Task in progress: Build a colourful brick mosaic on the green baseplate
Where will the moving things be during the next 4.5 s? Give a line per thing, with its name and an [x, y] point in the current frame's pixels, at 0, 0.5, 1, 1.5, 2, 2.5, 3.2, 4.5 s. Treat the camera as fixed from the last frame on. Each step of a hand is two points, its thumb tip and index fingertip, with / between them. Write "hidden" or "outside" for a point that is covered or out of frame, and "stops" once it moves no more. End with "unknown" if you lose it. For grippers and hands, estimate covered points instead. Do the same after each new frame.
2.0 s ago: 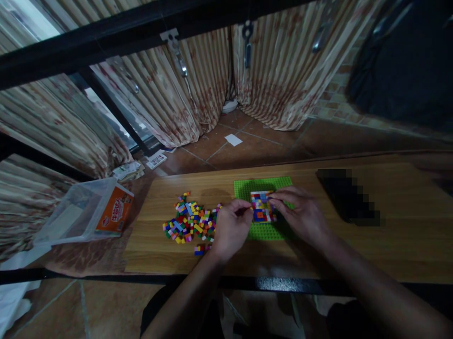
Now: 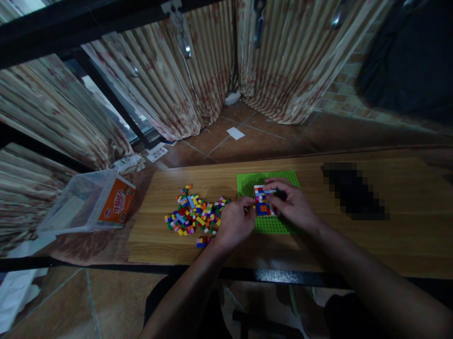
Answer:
small yellow brick: hidden hidden [249, 201] [256, 202] [260, 204] [272, 194] [268, 197] hidden
left hand: [252, 209]/[258, 204] [252, 209]/[258, 204] [248, 203]/[251, 194] [256, 207]/[260, 194] [259, 207]/[265, 199] [253, 204]/[257, 198] [256, 211]/[260, 203] [264, 215]/[261, 205]
right hand: [267, 195]/[263, 191] [266, 195]/[263, 191] [268, 193]/[264, 190] [260, 206]/[254, 202] [264, 206]/[259, 206] [276, 197]/[272, 197] [269, 196]/[270, 196] [270, 194]/[271, 190]

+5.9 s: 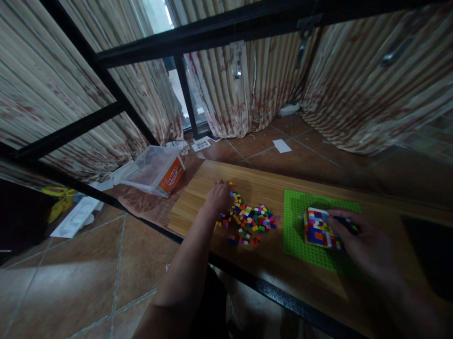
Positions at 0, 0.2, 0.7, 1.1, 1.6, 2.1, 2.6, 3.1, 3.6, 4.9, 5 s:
long light blue brick: hidden hidden hidden hidden [308, 225] [312, 239] [301, 235] stops
small pale brick: hidden hidden hidden hidden hidden [319, 230] [339, 227] [329, 225] [330, 226] [330, 225] hidden
left hand: [231, 198]/[234, 192] [234, 198]/[237, 195] [238, 198]/[239, 197] [267, 200]/[265, 198] [321, 234]/[317, 230] [318, 235]/[318, 230] [304, 227]/[307, 221] [303, 228]/[307, 225] [303, 229]/[308, 226] [306, 232]/[311, 229] [307, 231]/[312, 229]
right hand: [329, 218]/[329, 216] [328, 218]/[328, 215] [328, 218]/[326, 215] [341, 216]/[336, 214] [321, 230]/[315, 232] [322, 230]/[315, 234] [346, 228]/[339, 227] [334, 226]/[326, 225] [338, 226]/[330, 222] [331, 223]/[333, 215] [331, 223]/[332, 215]

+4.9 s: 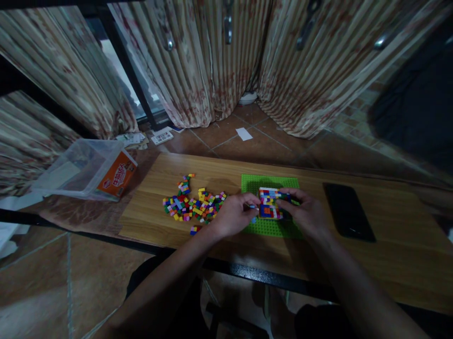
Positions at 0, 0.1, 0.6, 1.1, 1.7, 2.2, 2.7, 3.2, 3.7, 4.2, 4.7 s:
long light blue brick: [254, 218] [255, 218] [260, 213] [258, 208] [258, 210] [258, 211] [258, 210] [254, 207] [235, 214] [239, 214] [239, 214]
left hand: [257, 211]/[261, 208] [258, 211]/[262, 208] [259, 211]/[265, 202] [262, 211]/[263, 200] [256, 209]/[263, 204] [256, 210]/[264, 204] [255, 210]/[262, 205] [249, 206]/[256, 203] [238, 210]/[241, 210] [197, 190]/[200, 189] [199, 190]/[202, 190]
right hand: [276, 200]/[278, 193] [276, 200]/[278, 193] [266, 208]/[263, 203] [266, 207]/[261, 209] [285, 202]/[281, 201] [279, 199]/[280, 199] [278, 201]/[281, 199] [294, 193]/[292, 193] [289, 199]/[287, 200] [289, 202]/[286, 201] [288, 203]/[284, 201]

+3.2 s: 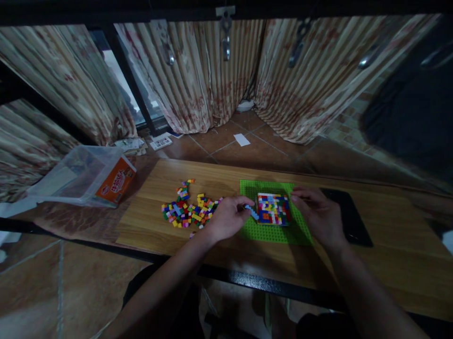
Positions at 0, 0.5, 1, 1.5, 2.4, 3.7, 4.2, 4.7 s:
long light blue brick: [253, 213] [233, 220] [237, 220] stops
small yellow brick: hidden hidden hidden hidden [260, 218] [281, 202] [279, 205] [276, 205]
left hand: [247, 212]/[254, 209] [237, 215]/[240, 215] [195, 195]/[199, 195] [197, 196]/[200, 196] [264, 221]/[255, 217] [263, 214]/[260, 211] stops
right hand: [291, 198]/[290, 198] [287, 204]/[285, 205] [287, 207]/[284, 206] [285, 208]/[281, 207] [263, 223]/[252, 216] [283, 205]/[279, 201] [279, 207]/[278, 203] [277, 207]/[278, 200]

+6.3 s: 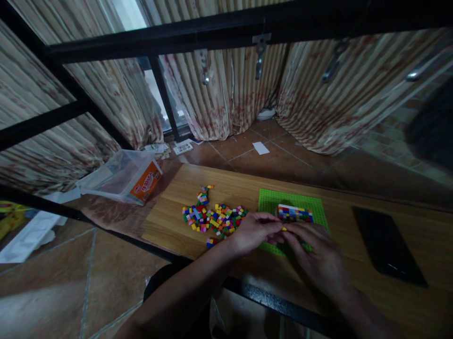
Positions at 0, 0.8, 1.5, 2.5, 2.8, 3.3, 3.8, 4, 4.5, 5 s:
small yellow brick: [285, 229] [307, 222] [304, 221] hidden hidden hidden hidden hidden hidden hidden
small orange brick: [210, 186] [210, 186] [210, 186] [216, 181] [287, 227] [284, 228] [319, 215] [317, 217] [307, 220] [307, 222]
left hand: [290, 226]/[284, 228] [278, 215]/[274, 215] [277, 218]/[275, 218] [214, 186]/[218, 185] [279, 227]/[287, 230] [284, 232]/[290, 230] [271, 217]/[278, 215] [272, 219]/[279, 217] [269, 218]/[276, 215] [269, 218]/[276, 215]
right hand: [286, 236]/[282, 229] [312, 223]/[308, 222] [303, 220]/[307, 220] [319, 216]/[317, 216] [297, 234]/[290, 226] [293, 233]/[284, 225] [324, 221]/[310, 212] [322, 221]/[312, 216] [310, 221]/[307, 219] [308, 221]/[307, 218]

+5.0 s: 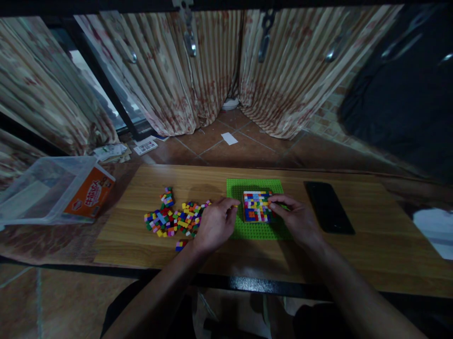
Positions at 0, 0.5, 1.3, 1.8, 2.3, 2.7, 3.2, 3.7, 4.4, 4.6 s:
small red brick: hidden [235, 206] [237, 205] hidden hidden hidden hidden [250, 213] hidden hidden
left hand: [235, 209]/[241, 204] [234, 208]/[241, 204] [234, 208]/[241, 204] [234, 209]/[241, 206] [238, 214]/[246, 207] [235, 215]/[245, 201] [236, 214]/[243, 201] [243, 213]/[247, 206] [252, 220]/[251, 214] [255, 222]/[255, 217]
right hand: [269, 204]/[269, 201] [272, 202]/[271, 202] [273, 204]/[268, 207] [270, 203]/[273, 200] [269, 202]/[272, 200] [269, 199]/[265, 188] [267, 198]/[264, 187] [253, 218]/[247, 210] [249, 224]/[242, 221] [250, 224]/[245, 224]

